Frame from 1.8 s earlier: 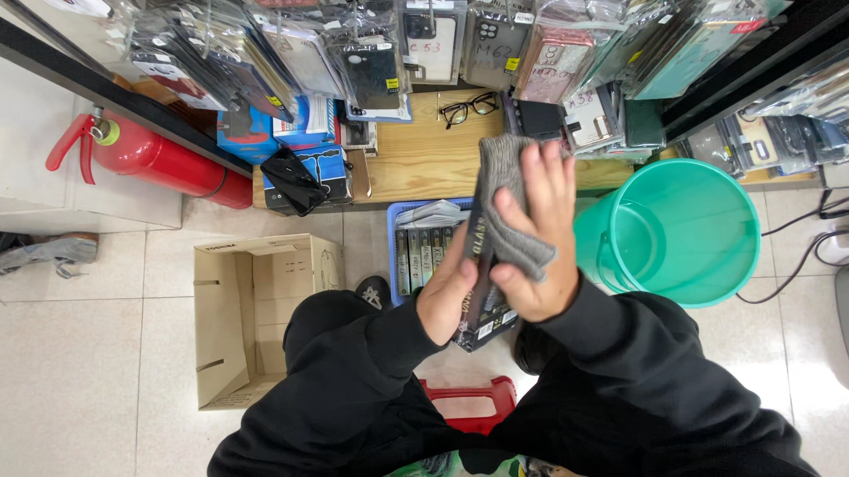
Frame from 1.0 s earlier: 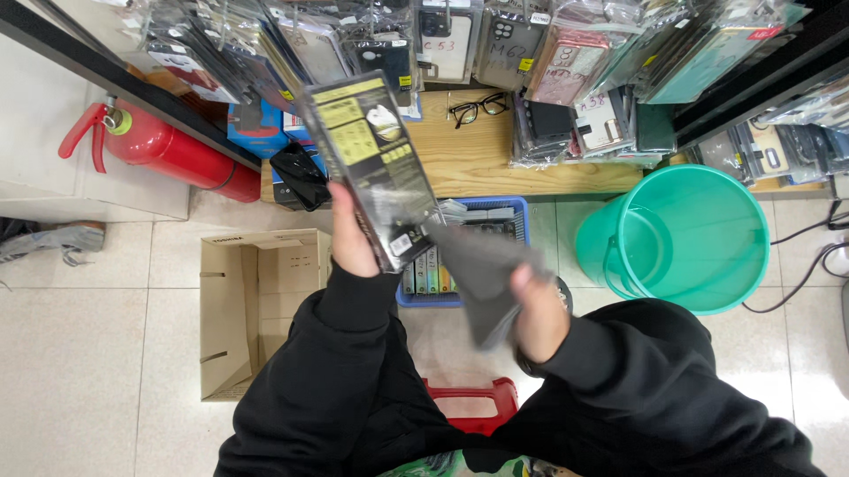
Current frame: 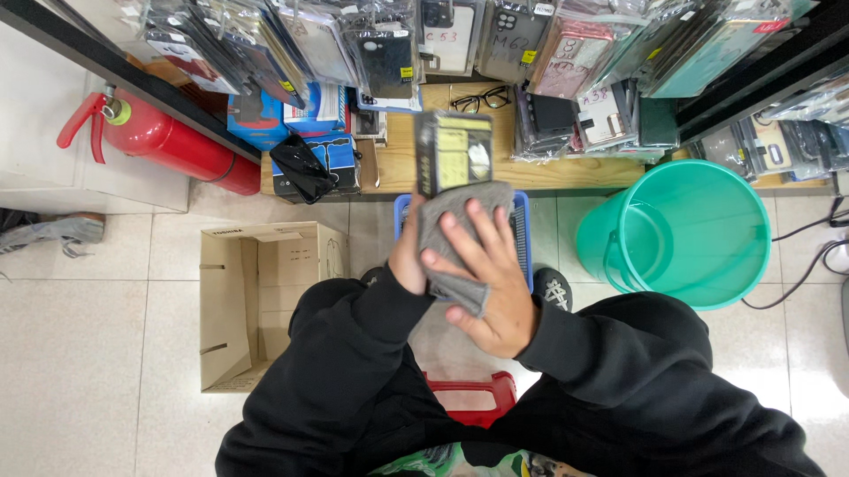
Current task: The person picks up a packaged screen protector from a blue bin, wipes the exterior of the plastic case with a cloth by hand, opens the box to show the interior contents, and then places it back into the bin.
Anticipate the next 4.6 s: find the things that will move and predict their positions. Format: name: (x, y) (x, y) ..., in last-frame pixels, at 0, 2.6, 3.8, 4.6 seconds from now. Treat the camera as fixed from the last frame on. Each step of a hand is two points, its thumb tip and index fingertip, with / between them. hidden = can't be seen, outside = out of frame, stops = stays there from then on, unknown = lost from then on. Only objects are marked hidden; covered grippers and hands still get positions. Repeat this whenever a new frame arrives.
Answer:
black and yellow screen protector box: (455, 179) (390, 226) (408, 204) (396, 204)
gray cloth: (462, 245) (517, 252) (490, 253) (517, 235)
left hand: (427, 185)/(457, 169) (417, 149)/(487, 194) (393, 204)/(431, 182) (382, 209)/(411, 168)
right hand: (446, 317)/(423, 257) (564, 213)/(493, 191) (482, 324)/(468, 246) (522, 272)/(501, 211)

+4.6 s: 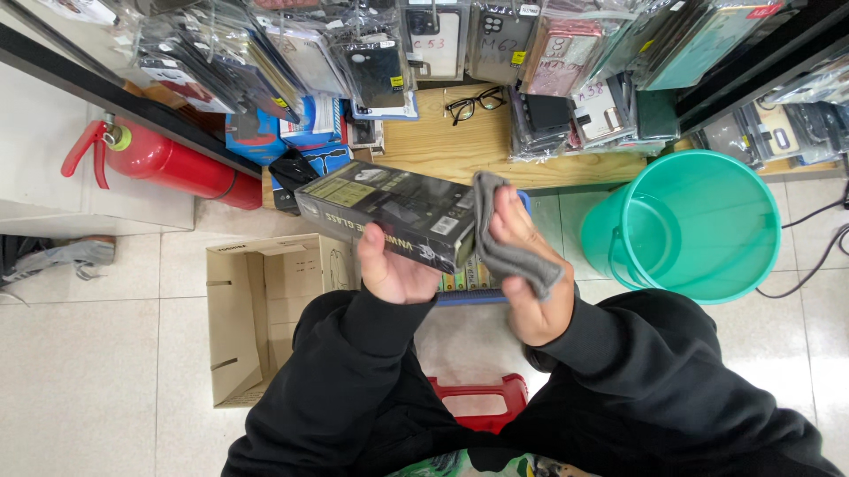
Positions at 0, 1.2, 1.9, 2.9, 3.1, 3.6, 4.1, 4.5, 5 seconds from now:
black and yellow screen protector box: (387, 215) (405, 238) (395, 238) (346, 190) (341, 193) (346, 194) (366, 190) (430, 213) (437, 223)
gray cloth: (507, 241) (522, 257) (529, 255) (540, 189) (492, 190) (506, 17) stops
left hand: (373, 221)/(401, 178) (427, 250)/(362, 210) (419, 247)/(359, 200) (388, 226)/(375, 179) (360, 209)/(362, 168) (356, 208)/(373, 199) (338, 191)/(365, 159) (391, 185)/(448, 185) (404, 201)/(450, 187)
right hand: (513, 279)/(490, 218) (567, 211)/(497, 187) (572, 201)/(491, 187) (578, 144)/(546, 141) (517, 149)/(509, 151) (537, 12)/(530, 14) (475, 168)/(478, 144) (454, 257)/(459, 232) (478, 285)/(491, 298)

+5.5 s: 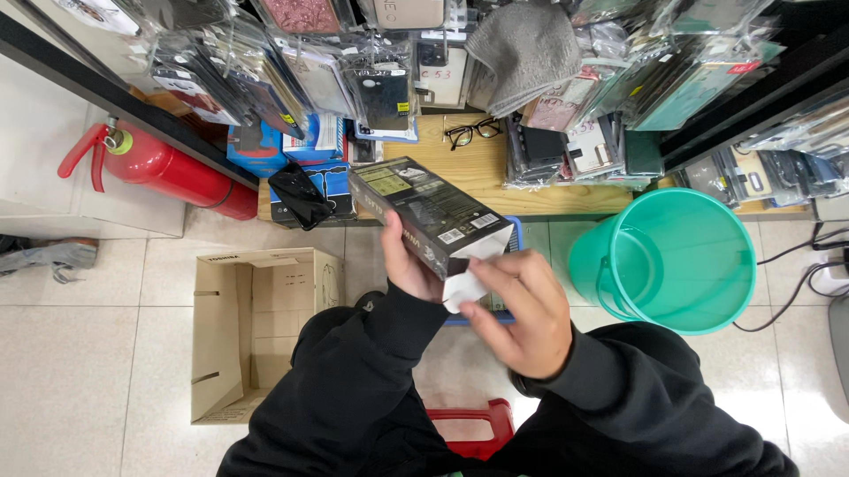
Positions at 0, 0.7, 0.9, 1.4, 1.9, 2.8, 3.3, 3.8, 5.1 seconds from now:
black and yellow screen protector box: (431, 216) (412, 219) (410, 220) (411, 235) (368, 216) (468, 219) (438, 276) (427, 274) (432, 305)
stack of white-sleeved screen protectors: hidden hidden hidden hidden (482, 258) (553, 172) (543, 176) (531, 187) (466, 209)
left hand: (394, 213)/(426, 188) (376, 230)/(410, 195) (373, 231)/(425, 206) (401, 259)/(397, 196) (361, 255)/(363, 164) (476, 238)/(460, 228) (426, 276)/(414, 279) (439, 296)/(423, 280) (465, 224)/(468, 191)
right hand: (465, 304)/(471, 263) (449, 346)/(442, 315) (450, 345)/(440, 318) (513, 232)/(473, 242) (498, 230)/(480, 245) (619, 177)/(610, 178) (610, 175)/(598, 176) (594, 177)/(585, 180) (478, 249)/(466, 267)

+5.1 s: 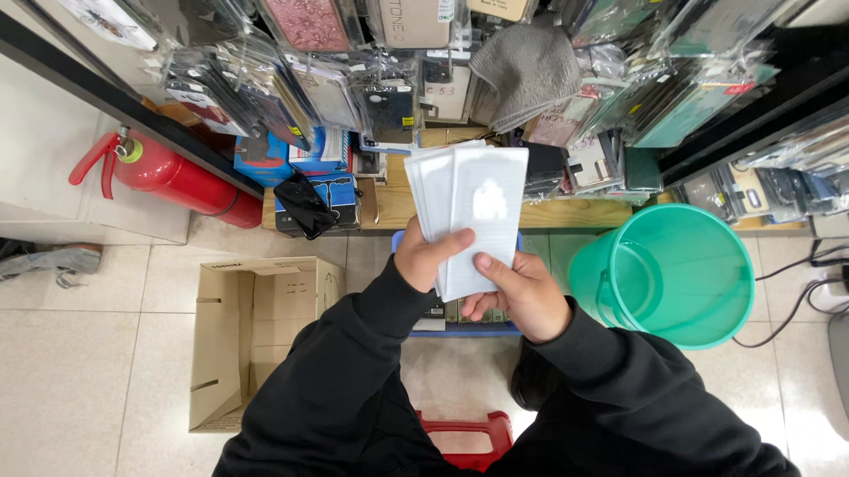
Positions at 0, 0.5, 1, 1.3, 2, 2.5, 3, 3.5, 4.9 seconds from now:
stack of white-sleeved screen protectors: (467, 219) (480, 213) (484, 208) (486, 205) (494, 192) (508, 180) (482, 210) (471, 227) (477, 288)
left hand: (466, 233)/(469, 201) (468, 227)/(465, 192) (458, 212)/(462, 209) (447, 213)/(446, 212) (444, 202)/(447, 195) (430, 208)/(442, 190) (431, 212)/(442, 171) (474, 234)/(461, 212) (479, 216)/(463, 196)
right hand: (478, 258)/(466, 276) (491, 250)/(474, 269) (500, 247)/(480, 264) (505, 247)/(484, 263) (523, 234)/(500, 248) (540, 227)/(516, 240) (499, 255)/(517, 246) (475, 270)/(483, 263) (477, 296)/(486, 298)

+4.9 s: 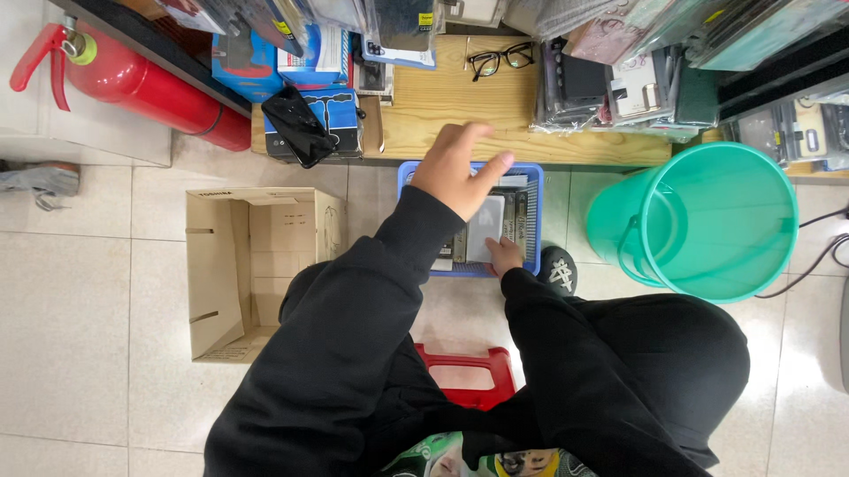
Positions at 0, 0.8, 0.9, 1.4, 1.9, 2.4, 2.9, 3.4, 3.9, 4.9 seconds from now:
stack of white-sleeved screen protectors: (486, 228) (484, 215) (485, 214) (491, 209) (491, 230) stops
single white sleeve: hidden hidden hidden hidden hidden (472, 126) (488, 210) (499, 230) (487, 237) (545, 337)
black glass screen protector: hidden hidden hidden hidden hidden hidden hidden (500, 149) (484, 134) (645, 213)
left hand: (509, 153)/(489, 126) (501, 183)/(489, 152) (501, 185)/(491, 154) (506, 205)/(497, 173) (499, 200)/(486, 172) (457, 114)/(418, 81) (500, 146)/(555, 148) (444, 168)/(558, 206) (489, 193)/(525, 192) (541, 255)/(620, 297)
right hand: (485, 237)/(495, 239) (464, 227)/(504, 209) (466, 226)/(505, 209) (477, 226)/(511, 214) (487, 231)/(505, 225) (489, 128)/(495, 142) (489, 268)/(496, 283) (496, 289)/(496, 294) (556, 229)/(538, 217) (771, 127)/(672, 117)

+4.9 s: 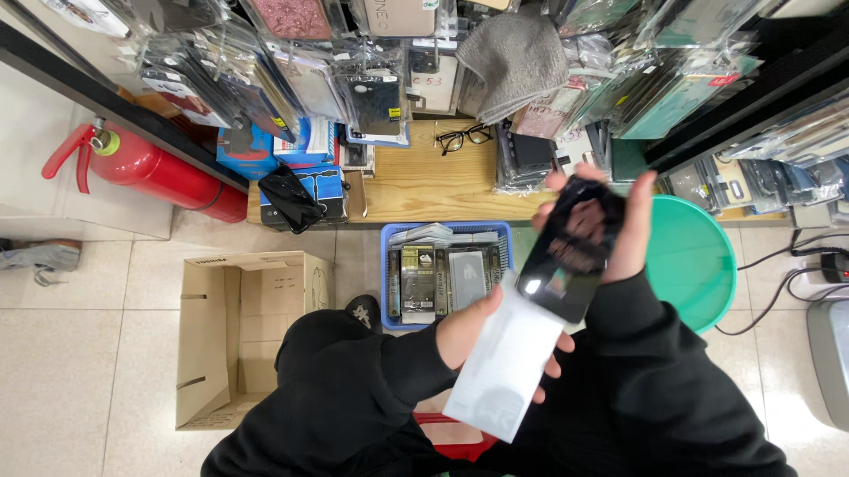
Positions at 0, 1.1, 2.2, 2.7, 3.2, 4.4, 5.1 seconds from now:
single white sleeve: (507, 360) (438, 368) (418, 347) (429, 361) (435, 363) (432, 378) hidden
black glass screen protector: (572, 248) (465, 292) (437, 264) (458, 287) (460, 289) (473, 307) (448, 273)
left hand: (496, 288)/(568, 321) (431, 248)/(472, 208) (392, 222)/(436, 188) (416, 232)/(464, 201) (421, 232)/(467, 204) (443, 245)/(496, 235) (408, 223)/(453, 198)
right hand: (646, 178)/(579, 175) (523, 239)/(521, 239) (460, 401)/(418, 337) (489, 316)/(473, 237) (467, 356)/(439, 277) (503, 322)/(463, 258) (465, 417)/(415, 354)

